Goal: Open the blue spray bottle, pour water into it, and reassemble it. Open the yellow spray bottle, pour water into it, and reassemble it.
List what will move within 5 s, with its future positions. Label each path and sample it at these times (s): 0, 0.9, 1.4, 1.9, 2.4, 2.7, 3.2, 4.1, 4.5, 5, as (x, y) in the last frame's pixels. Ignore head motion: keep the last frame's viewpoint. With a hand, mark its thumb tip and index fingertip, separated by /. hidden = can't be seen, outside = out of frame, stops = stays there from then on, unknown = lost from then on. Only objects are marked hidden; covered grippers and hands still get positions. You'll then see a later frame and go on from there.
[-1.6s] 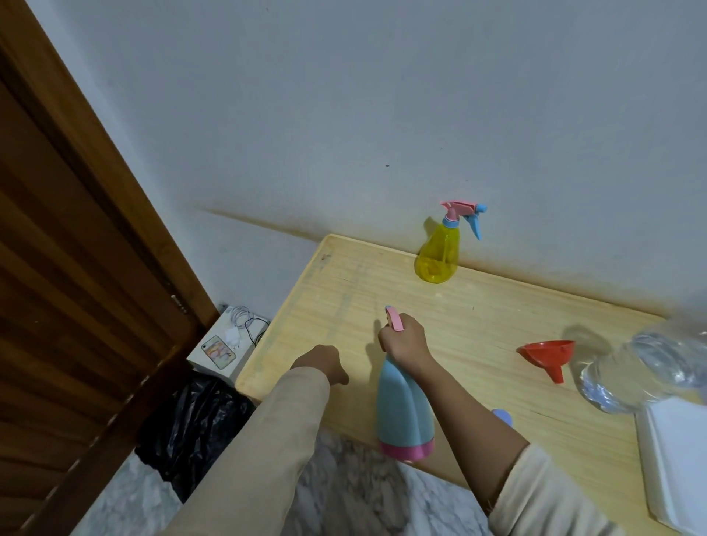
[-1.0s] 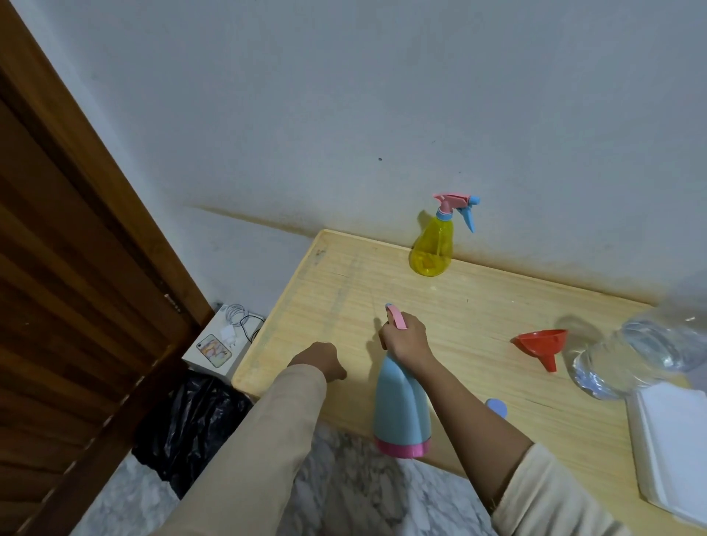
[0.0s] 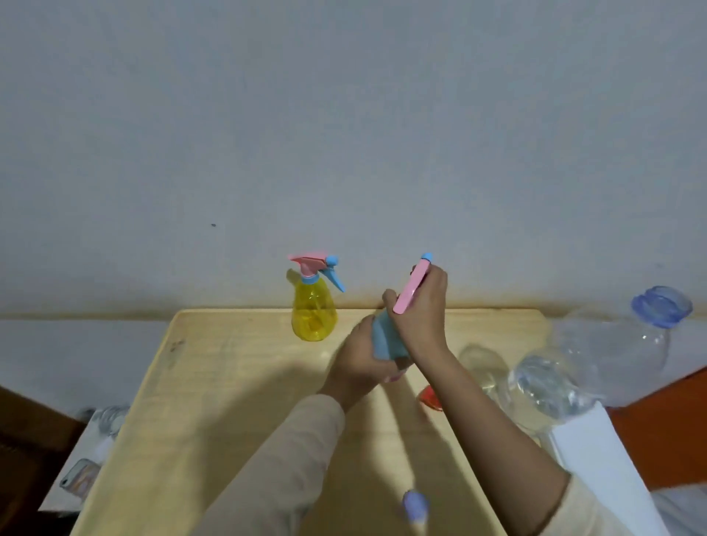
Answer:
blue spray bottle: (390, 332) (386, 298) stops
yellow bottle: (314, 311) (314, 311) (314, 311) (313, 305) (323, 323) (354, 346) (387, 394) (386, 404) (370, 402) (310, 396)
pink and blue spray head with tube: (314, 265) (314, 265) (314, 265) (317, 259) (349, 257) (397, 279) (434, 309) (426, 302) (411, 288) (432, 267)
left hand: (406, 367)/(392, 331) (395, 320)/(376, 289) (337, 343)/(330, 331) (311, 306)/(307, 293) (332, 347)/(307, 283) (362, 379)/(345, 302) (414, 434)/(376, 341) (412, 434)/(368, 355) (396, 437)/(356, 350) (327, 432)/(296, 370)
right hand: (388, 291)/(409, 273) (382, 283)/(408, 260) (385, 306)/(403, 283) (293, 275)/(307, 265) (323, 271)/(323, 281) (367, 292)/(365, 296) (408, 326)/(422, 326) (406, 336)/(416, 332) (394, 317)/(386, 332) (413, 307)/(415, 322)

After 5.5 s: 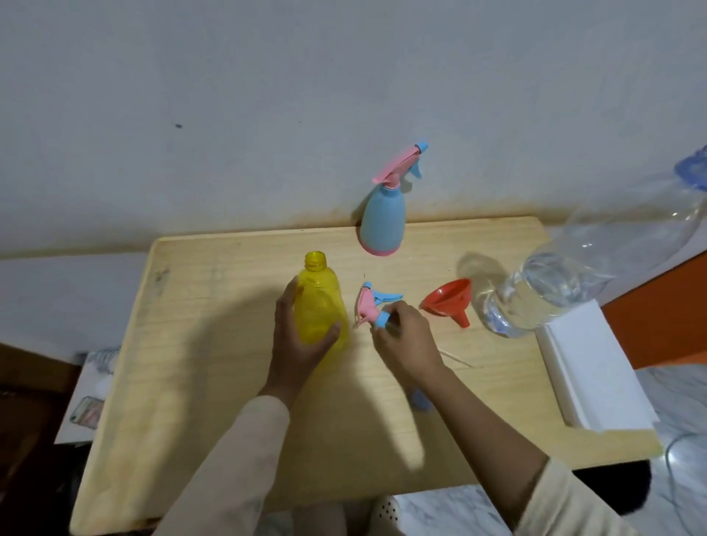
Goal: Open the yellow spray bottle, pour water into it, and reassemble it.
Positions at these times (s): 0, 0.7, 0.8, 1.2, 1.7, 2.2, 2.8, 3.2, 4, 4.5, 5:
yellow bottle: (318, 304) (315, 314) stops
red funnel: (449, 301) (439, 290) (440, 292) (433, 301) (336, 236) (313, 250) (303, 267) (294, 268) (301, 267) stops
clear plastic water bottle: (585, 256) (585, 256) (585, 256) (585, 256) (585, 256) (585, 256) (585, 256) (585, 256) (585, 256) (573, 252) (546, 275)
left hand: (340, 324)/(298, 279) (333, 336)/(295, 288) (333, 337)/(296, 287) (334, 338)/(297, 288) (335, 334)/(297, 284) (333, 334)/(290, 283) (336, 336)/(296, 303) (322, 338)/(292, 299) (657, 282)/(594, 200) (653, 246)/(598, 160) (604, 257)/(513, 195)
right hand: (378, 328)/(384, 317) (422, 282)/(465, 261) (422, 281)/(463, 266) (418, 288)/(450, 284) (309, 264)/(351, 196) (290, 283)/(329, 209) (284, 302)/(316, 218) (280, 306)/(307, 219) (566, 346)/(596, 319) (533, 301)/(572, 246) (533, 337)/(546, 237)

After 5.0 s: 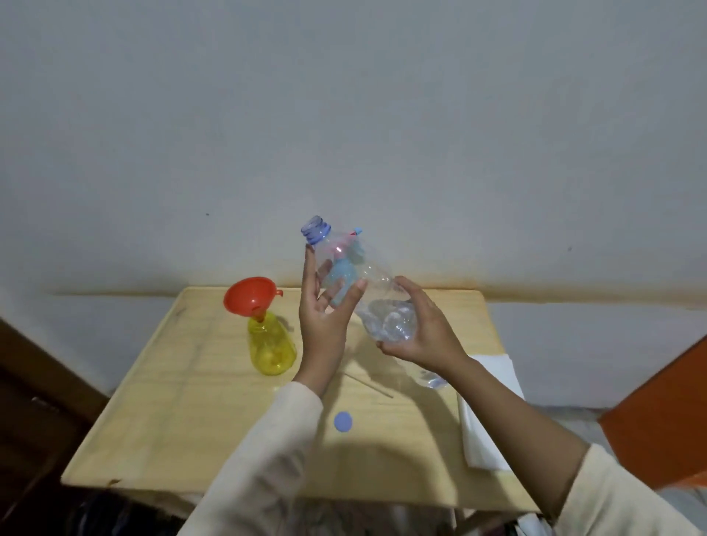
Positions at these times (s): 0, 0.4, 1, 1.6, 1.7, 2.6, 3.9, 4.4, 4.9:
clear plastic water bottle: (376, 301) (360, 340) (365, 339) (367, 325) (367, 323) (371, 316) (364, 324) (420, 299) (445, 296)
left hand: (370, 279)/(313, 243) (323, 310)/(273, 290) (302, 313)/(274, 304) (296, 306)/(276, 304) (294, 308)/(275, 307) (300, 303)/(282, 302) (303, 292)/(276, 284) (421, 270)/(393, 232) (461, 286)/(443, 241)
right hand: (377, 347)/(388, 280) (367, 376)/(364, 301) (365, 366)/(353, 295) (370, 352)/(349, 285) (369, 351)/(348, 286) (373, 343)/(351, 280) (361, 349)/(353, 279) (401, 339)/(436, 276) (417, 330)/(457, 282)

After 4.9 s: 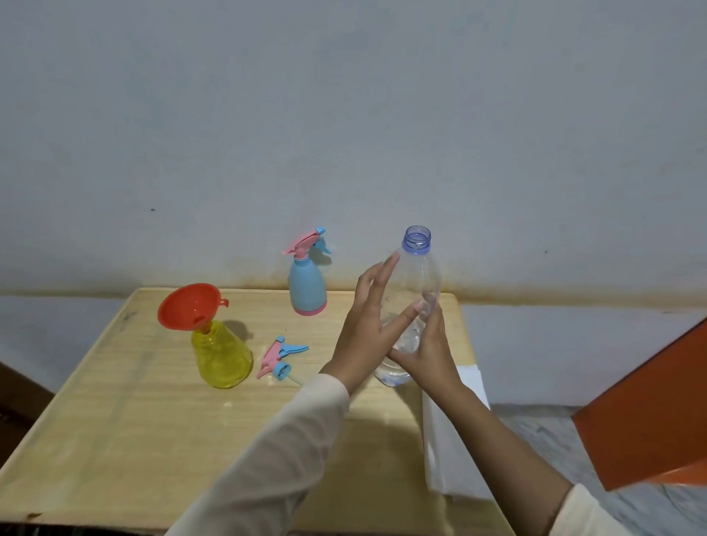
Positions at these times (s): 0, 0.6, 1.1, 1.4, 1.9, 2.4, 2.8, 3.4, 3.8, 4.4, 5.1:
pink and blue spray head with tube: (274, 357) (274, 357) (274, 357) (274, 357) (274, 357) (274, 357) (274, 357) (274, 357) (270, 358) (210, 202) (173, 213)
red funnel: (190, 307) (190, 307) (190, 307) (190, 307) (166, 287) (304, 334) (310, 352) (298, 348) stops
left hand: (420, 301)/(399, 250) (407, 308)/(387, 254) (226, 387)/(221, 363) (190, 359)/(181, 328) (209, 354)/(209, 329) (209, 353)/(207, 327) (223, 354)/(211, 326) (219, 360)/(204, 329) stops
right hand: (376, 345)/(422, 292) (406, 349)/(425, 323) (278, 358)/(306, 342) (161, 323)/(222, 278) (149, 302)/(211, 263) (297, 351)/(345, 315) (307, 374)/(346, 336) (297, 350)/(308, 325) (270, 366)/(279, 360) (201, 221)/(209, 215) (171, 237)/(176, 225)

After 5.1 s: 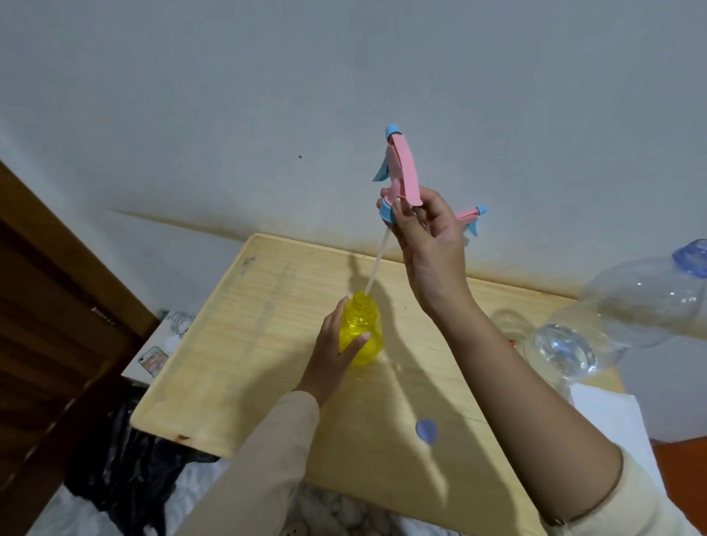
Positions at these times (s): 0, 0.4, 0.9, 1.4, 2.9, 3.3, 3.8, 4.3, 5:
yellow bottle: (361, 329) (357, 330) (368, 322) (393, 300) (391, 301) (384, 290) (386, 293) (383, 289) (382, 280)
pink and blue spray head with tube: (399, 174) (361, 271) (381, 260) (416, 210) (431, 178) (432, 168) (426, 165) (437, 165) (400, 145)
left hand: (368, 331)/(346, 297) (368, 331)/(344, 294) (385, 343)/(348, 292) (401, 323)/(378, 259) (407, 314)/(378, 239) (397, 307)/(364, 235) (397, 309)/(367, 237) (394, 305)/(363, 231) (394, 295)/(361, 221)
right hand: (393, 202)/(394, 189) (357, 291)/(357, 275) (377, 277)/(374, 265) (412, 234)/(404, 230) (392, 199)/(397, 206) (401, 206)/(399, 193) (404, 207)/(396, 190) (416, 195)/(392, 179) (400, 193)/(398, 178)

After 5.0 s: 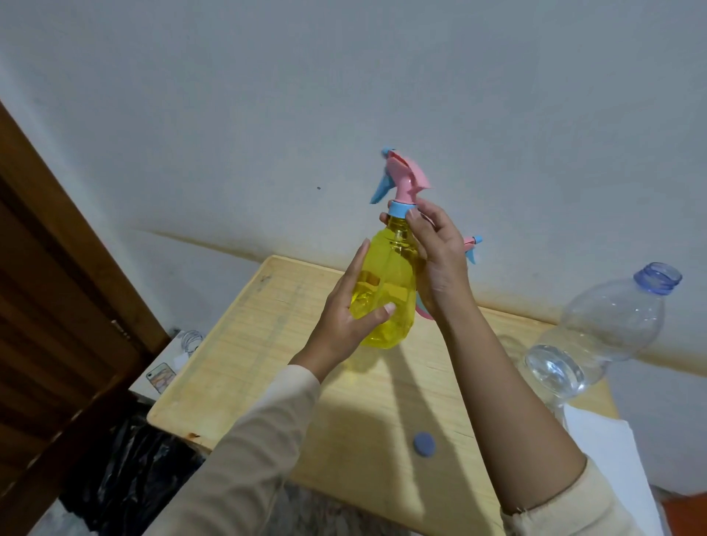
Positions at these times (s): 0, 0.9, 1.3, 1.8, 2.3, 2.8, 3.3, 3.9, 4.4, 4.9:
yellow bottle: (386, 286) (386, 290) (386, 293) (387, 291) (376, 292) (359, 314) (326, 359) (322, 393) (342, 454) (331, 503)
pink and blue spray head with tube: (403, 178) (390, 183) (416, 191) (419, 192) (416, 202) (397, 223) (373, 260) (356, 294) (343, 341) (327, 378)
left hand: (395, 299)/(370, 237) (393, 304)/(367, 244) (396, 305)/(372, 245) (397, 304)/(371, 244) (395, 313)/(363, 250) (376, 335)/(344, 270) (341, 401)/(311, 318) (318, 427)/(306, 360) (285, 414)/(262, 415) (262, 450)/(249, 454)
right hand: (402, 214)/(401, 204) (401, 217)/(396, 206) (395, 217)/(402, 214) (401, 222)/(386, 221) (381, 224)/(382, 222) (368, 249)/(372, 257) (350, 283)/(385, 270) (334, 306)/(343, 299) (330, 362)/(330, 353) (321, 395)/(315, 396)

